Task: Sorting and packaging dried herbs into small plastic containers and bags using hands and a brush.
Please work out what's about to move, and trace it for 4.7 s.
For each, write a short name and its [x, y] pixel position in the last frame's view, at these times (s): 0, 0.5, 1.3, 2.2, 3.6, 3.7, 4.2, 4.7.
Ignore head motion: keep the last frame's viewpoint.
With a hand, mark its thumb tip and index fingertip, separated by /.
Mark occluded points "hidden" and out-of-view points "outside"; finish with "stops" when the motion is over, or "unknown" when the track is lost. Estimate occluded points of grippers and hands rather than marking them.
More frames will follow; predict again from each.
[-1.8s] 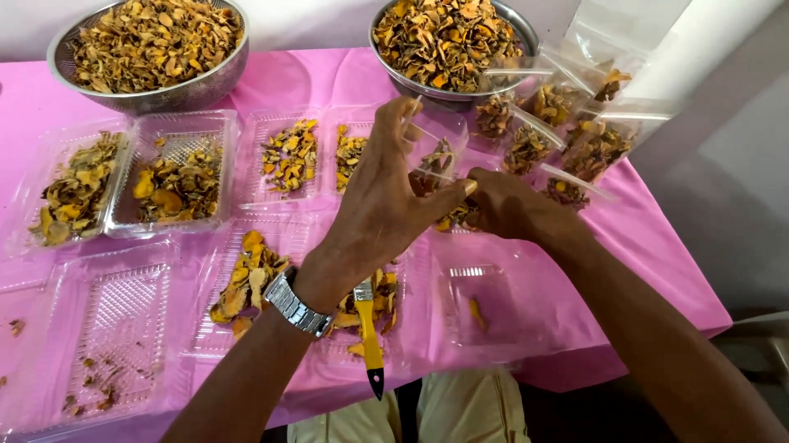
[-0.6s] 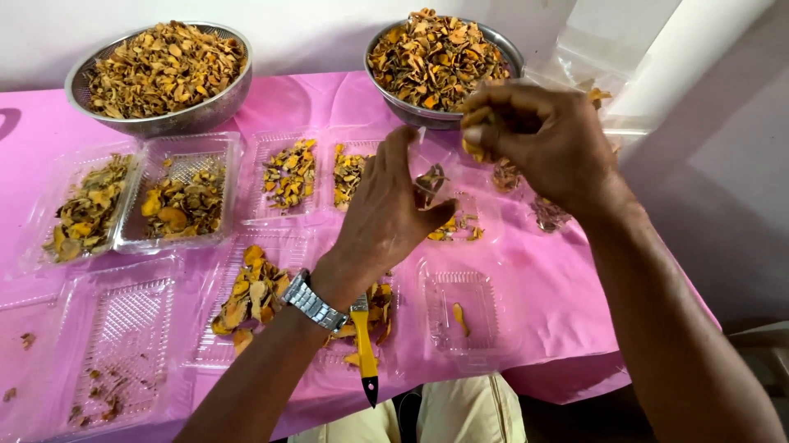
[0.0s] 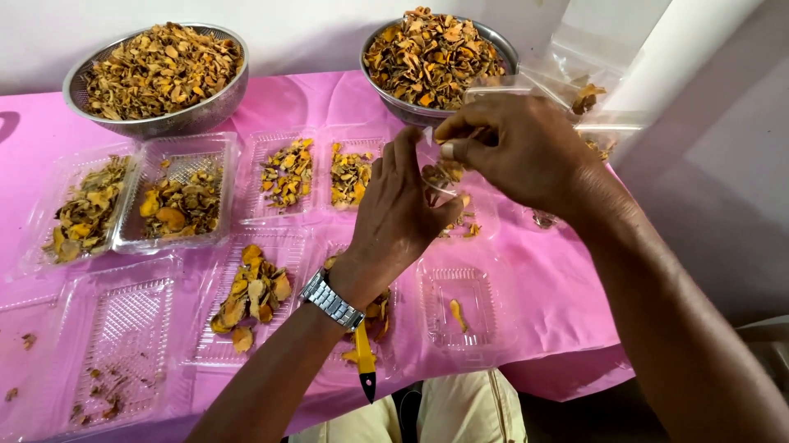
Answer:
clear zip bag of dried herbs: [440, 176] [403, 149] [388, 157] [426, 170] hidden hidden [374, 160] [349, 175]
handful of dried herb slices: [441, 224] [441, 224] [434, 217] [442, 124] hidden hidden hidden hidden
left hand: [459, 203]/[422, 134] [445, 176]/[404, 123] [426, 183]/[376, 117] [456, 207]/[417, 135] [457, 196]/[431, 148] [454, 196]/[432, 156] [400, 186]/[370, 130] [379, 204]/[352, 134]
right hand: [444, 148]/[439, 136] [472, 102]/[467, 88] [423, 221]/[422, 211] [438, 140]/[426, 108] [397, 221]/[424, 215] [398, 223]/[437, 217] [470, 195]/[465, 184] [476, 247]/[464, 212]

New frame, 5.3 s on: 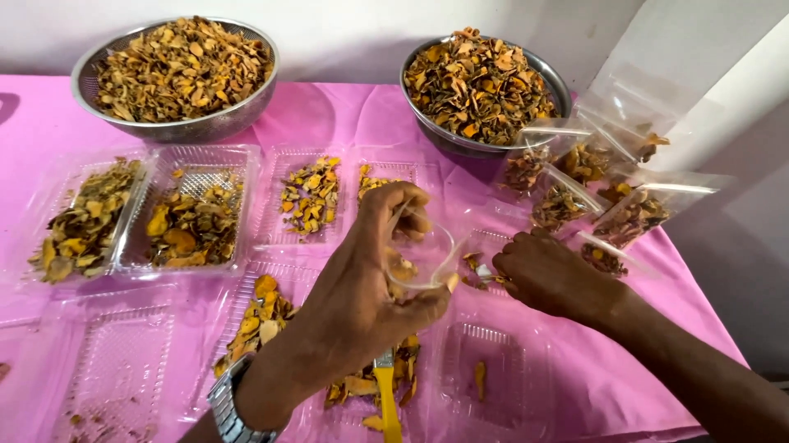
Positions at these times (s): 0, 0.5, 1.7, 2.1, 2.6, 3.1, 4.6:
clear zip bag of dried herbs: [417, 252] [436, 255] [404, 253] [382, 279] [392, 277] [472, 279] hidden
left hand: [443, 294]/[426, 204] [472, 284]/[441, 211] [455, 299]/[401, 190] [426, 316]/[381, 214] [437, 313]/[391, 213] [510, 316]/[475, 241] unknown
right hand: [512, 280]/[518, 282] [499, 259]/[507, 268] [482, 266]/[477, 241] [451, 282]/[455, 264] [470, 262]/[480, 277] [503, 238]/[490, 227] [548, 355]/[536, 357]

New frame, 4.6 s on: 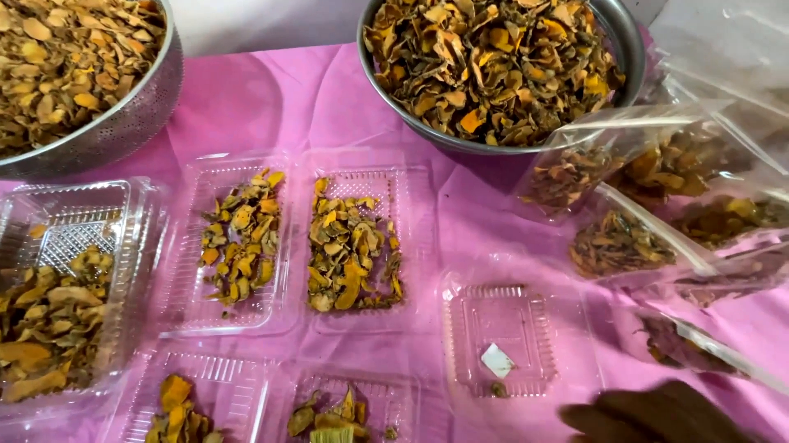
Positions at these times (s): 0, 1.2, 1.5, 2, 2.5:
right hand: [583, 424]/[566, 422] [541, 399]/[508, 363] unknown

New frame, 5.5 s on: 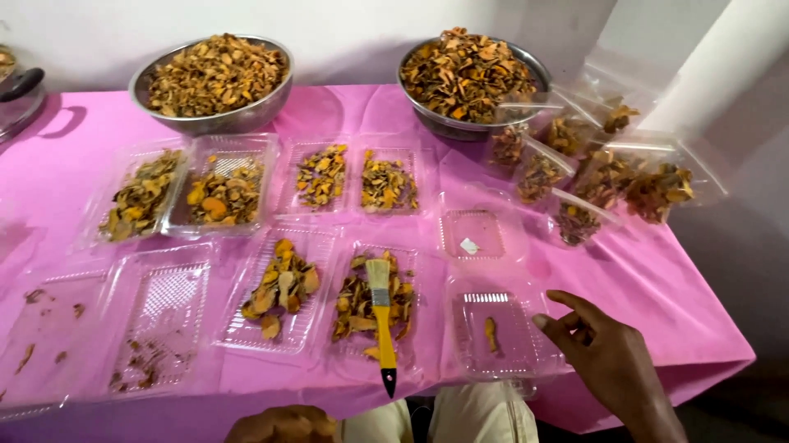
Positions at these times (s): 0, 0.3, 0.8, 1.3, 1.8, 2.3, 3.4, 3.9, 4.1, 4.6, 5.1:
yellow-handled paintbrush: [383, 325] [383, 325] [383, 325] [394, 306] [450, 332] [465, 356] [577, 349] [509, 345] [510, 345] [451, 346] [487, 354]
left hand: outside/[312, 432] outside/[322, 431] [321, 398]/[330, 380] [369, 356]/[372, 312] [369, 303]/[371, 310] [362, 297]/[369, 293] [366, 310]/[375, 288] [364, 319]/[378, 302] [368, 322]/[382, 306] [376, 304]/[379, 298] [402, 310]/[402, 302]
right hand: [540, 323]/[550, 293] [537, 322]/[545, 290] [403, 413]/[379, 352] [416, 311]/[417, 296] [477, 353]/[471, 323] [489, 372]/[477, 349] [633, 358]/[615, 350] [553, 352]/[540, 346] [548, 352]/[534, 345] [473, 372]/[471, 351] [529, 373]/[512, 358]

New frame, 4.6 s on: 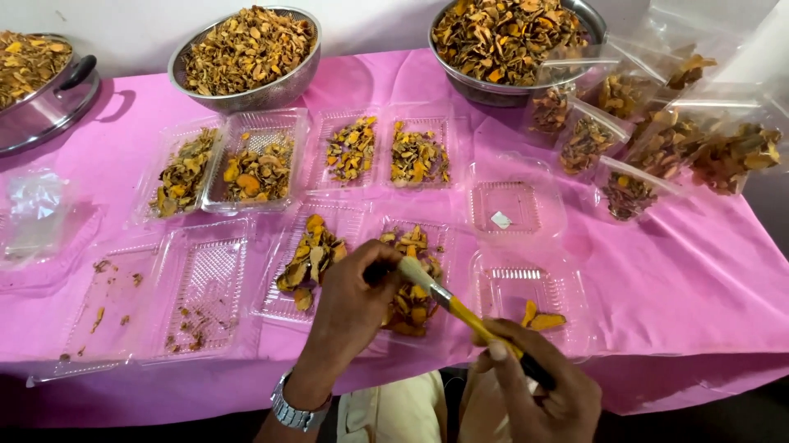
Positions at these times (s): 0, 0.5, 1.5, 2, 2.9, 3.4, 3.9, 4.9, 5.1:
yellow-handled paintbrush: [471, 319] [508, 328] [607, 337] [479, 334] [662, 329] [602, 325] [510, 337] [625, 331] [597, 333]
dried yellow herb slice: hidden hidden hidden [411, 268] [524, 317] stops
left hand: [403, 274]/[406, 267] [428, 280]/[428, 272] [413, 301]/[419, 283] [391, 272]/[396, 274] [430, 263]/[444, 258] [410, 263]/[414, 257] [420, 272]/[430, 272] [380, 268]/[409, 241] [385, 266]/[404, 248]
right hand: [500, 345]/[499, 324] [561, 349]/[544, 333] [663, 357]/[645, 350] [500, 354]/[492, 332] [715, 347]/[688, 332] [648, 337]/[633, 327] [533, 363]/[510, 347] [678, 359]/[662, 340] [648, 353]/[628, 339]

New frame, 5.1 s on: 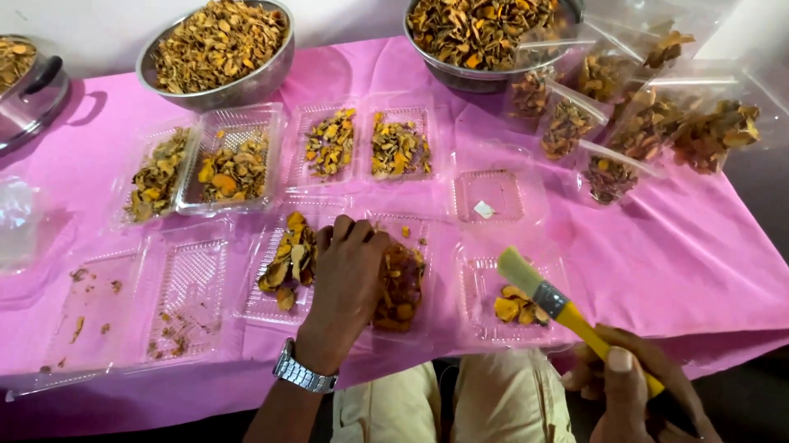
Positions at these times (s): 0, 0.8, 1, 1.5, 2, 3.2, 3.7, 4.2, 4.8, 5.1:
yellow-handled paintbrush: [577, 322] [462, 326] [484, 315] [519, 325] [640, 325] [477, 341] [635, 338] [619, 322] [484, 335] [521, 344]
long dried orange herb slice: hidden hidden [404, 263] [440, 264] [505, 305] [505, 305] hidden hidden hidden hidden
round dried orange herb slice: hidden hidden hidden hidden hidden [394, 284] [485, 296] [478, 282] stops
left hand: [368, 263]/[386, 245] [387, 280]/[405, 261] [392, 281]/[400, 266] [422, 277]/[428, 268] [424, 281]/[429, 277] [398, 281]/[404, 284] [478, 293]/[479, 295] [388, 270]/[402, 256] [401, 284]/[398, 285] [417, 286]/[415, 287]
right hand: [624, 342]/[606, 328] [482, 349]/[477, 327] [502, 336]/[493, 318] [564, 328]/[540, 322] [701, 342]/[673, 332] [511, 363]/[499, 343] [692, 356]/[662, 342] [674, 339]/[651, 326] [515, 351]/[508, 331] [558, 348]/[548, 339]

